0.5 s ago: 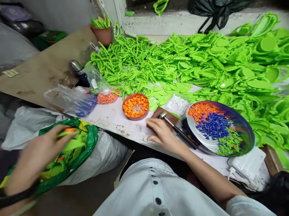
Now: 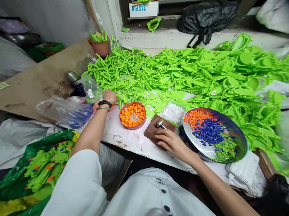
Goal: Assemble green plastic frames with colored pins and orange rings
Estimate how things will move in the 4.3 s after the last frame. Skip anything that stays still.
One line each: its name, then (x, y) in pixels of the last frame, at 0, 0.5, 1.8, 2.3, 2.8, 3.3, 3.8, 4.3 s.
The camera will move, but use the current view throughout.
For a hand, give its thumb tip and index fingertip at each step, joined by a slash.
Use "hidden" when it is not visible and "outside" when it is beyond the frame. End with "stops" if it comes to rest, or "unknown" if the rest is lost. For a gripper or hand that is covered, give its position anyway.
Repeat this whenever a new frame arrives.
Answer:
green plastic frame: hidden hidden (155, 120) (158, 122) (159, 123) (157, 122) (157, 126) (153, 130)
flat green plastic insert: hidden hidden (158, 118) (161, 120) (162, 122) (160, 120) (158, 125) (153, 128)
right hand: (159, 143)/(153, 138) (155, 104)/(155, 105) (157, 126)/(159, 125) (159, 127)/(161, 126) (161, 127)/(164, 129) (160, 124)/(163, 119) (160, 129)/(158, 125) (173, 111)/(170, 111)

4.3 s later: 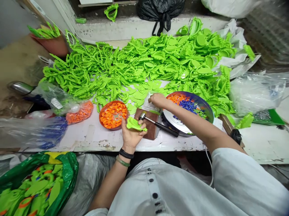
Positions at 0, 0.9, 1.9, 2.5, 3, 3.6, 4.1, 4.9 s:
green plastic frame: (135, 125) (149, 129) (160, 127) (160, 127) (160, 125) (153, 123) (155, 124) (154, 125)
flat green plastic insert: (135, 124) hidden (160, 126) (160, 126) (160, 123) (153, 122) (155, 122) (155, 124)
left hand: (126, 116)/(136, 119) (147, 124)/(144, 113) (156, 124)/(158, 117) (157, 124)/(159, 118) (156, 121)/(159, 115) (149, 119)/(152, 114) (151, 120)/(154, 114) (151, 122)/(153, 117)
right hand: (152, 101)/(150, 103) (144, 121)/(141, 121) (197, 124)/(195, 124) (187, 113)/(183, 114) (196, 132)/(192, 133) (192, 127)/(189, 127) (174, 124)/(164, 117) (193, 122)/(191, 122)

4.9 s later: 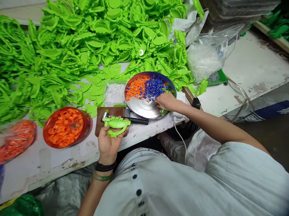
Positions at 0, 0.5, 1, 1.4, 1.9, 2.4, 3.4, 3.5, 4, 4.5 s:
green plastic frame: (117, 126) (123, 127) (128, 128) (126, 130) (123, 132) (121, 129) (118, 130) (118, 130) (115, 129) (121, 128)
flat green plastic insert: (117, 124) (123, 125) (128, 126) (126, 128) (124, 132) (122, 129) hidden hidden hidden hidden
small green pin: hidden hidden (127, 118) (121, 121) (120, 122) hidden hidden hidden hidden hidden
small orange pin: hidden hidden hidden hidden hidden (143, 99) (122, 121) (122, 121) (119, 121) (124, 120)
left hand: (111, 124)/(113, 117) (117, 125)/(118, 116) (123, 125)/(123, 119) (120, 127)/(121, 121) (120, 124)/(119, 123) (117, 121)/(117, 122) (123, 126)/(114, 122) (122, 125)/(113, 121) (121, 123)/(112, 121) (124, 123)/(118, 120)
right hand: (159, 104)/(159, 104) (162, 104)/(163, 104) (128, 117)/(129, 118) (124, 120)/(123, 122) (125, 120)/(124, 121) (143, 102)/(143, 102) (123, 121)/(121, 120) (125, 120)/(122, 120) (140, 106)/(136, 104) (133, 109)/(134, 108)

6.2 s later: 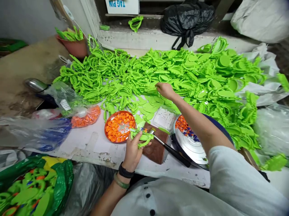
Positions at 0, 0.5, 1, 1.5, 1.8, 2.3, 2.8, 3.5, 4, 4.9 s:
small hammer with black handle: (166, 146) (166, 146) (166, 146) (166, 146) (166, 149) (167, 154) (165, 149) (175, 152) (162, 146) (162, 146)
green plastic frame: (142, 137) (144, 138) (142, 140) (144, 145) (145, 147) (145, 150) (146, 148) (146, 150) (107, 163) (136, 157)
small orange pin: (145, 130) (148, 130) (146, 132) hidden hidden hidden hidden hidden (115, 162) hidden
small blue pin: (142, 129) (145, 129) (143, 131) hidden hidden hidden hidden hidden (115, 157) hidden
green plastic cover shell: hidden hidden hidden (145, 139) (146, 141) (146, 147) (146, 147) (146, 148) (107, 162) (136, 155)
left hand: (145, 131)/(139, 128) (135, 129)/(142, 129) (127, 131)/(140, 128) (131, 132)/(144, 129) (132, 134)/(144, 131) (148, 147)/(144, 138) (147, 145)/(141, 142) (146, 148)/(139, 143) (101, 159)/(104, 153) (140, 159)/(140, 152)

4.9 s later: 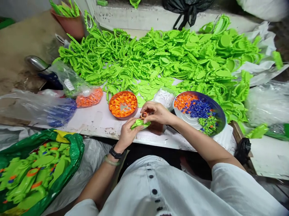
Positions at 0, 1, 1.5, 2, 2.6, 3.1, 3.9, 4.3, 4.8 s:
green plastic frame: (140, 124) (139, 123) (79, 149) hidden hidden hidden hidden hidden hidden
green plastic cover shell: (140, 122) (139, 121) (81, 149) hidden hidden hidden hidden hidden hidden
orange ring: (144, 115) (138, 116) (73, 140) hidden hidden hidden hidden hidden hidden
green plastic frame: hidden hidden hidden hidden (125, 71) (133, 99) (151, 112) (152, 112) (151, 110)
flat green plastic insert: hidden hidden hidden hidden hidden (145, 84) (155, 108) stops
left hand: (143, 125)/(143, 121) (141, 119)/(139, 113) (80, 144)/(80, 139) (110, 86)/(107, 92) (123, 68)/(123, 69) (132, 103)/(126, 99) (147, 106)/(148, 107) (152, 108)/(150, 104) (151, 111)/(148, 105)
right hand: (142, 123)/(142, 115) (141, 125)/(136, 117) (135, 145)/(125, 127) (143, 129)/(138, 127) (154, 97)/(151, 98) (147, 89)/(147, 89) (155, 113)/(156, 111) stops

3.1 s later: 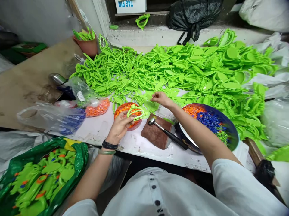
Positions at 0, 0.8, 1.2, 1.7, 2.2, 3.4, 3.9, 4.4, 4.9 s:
green plastic frame: (137, 113) (154, 126) (155, 126) (154, 124) (151, 121) (156, 131) (161, 134) (164, 137) (177, 136)
flat green plastic insert: (149, 96) (159, 123) (157, 124) (157, 123) (153, 121) (156, 130) (163, 131) (170, 133) (177, 134)
left hand: (135, 117)/(130, 112) (151, 119)/(152, 120) (155, 123)/(153, 118) (154, 125)/(151, 118) (150, 122)/(148, 117) (150, 125)/(154, 122) (159, 127)/(161, 122) (164, 129)/(167, 122) (173, 129)/(177, 125)
right hand: (151, 101)/(151, 100) (158, 128)/(159, 124) (154, 130)/(158, 128) (155, 129)/(158, 127) (154, 126)/(154, 130) (171, 107)/(169, 105) (158, 126)/(156, 126) (165, 131)/(162, 126) (214, 135)/(210, 136)

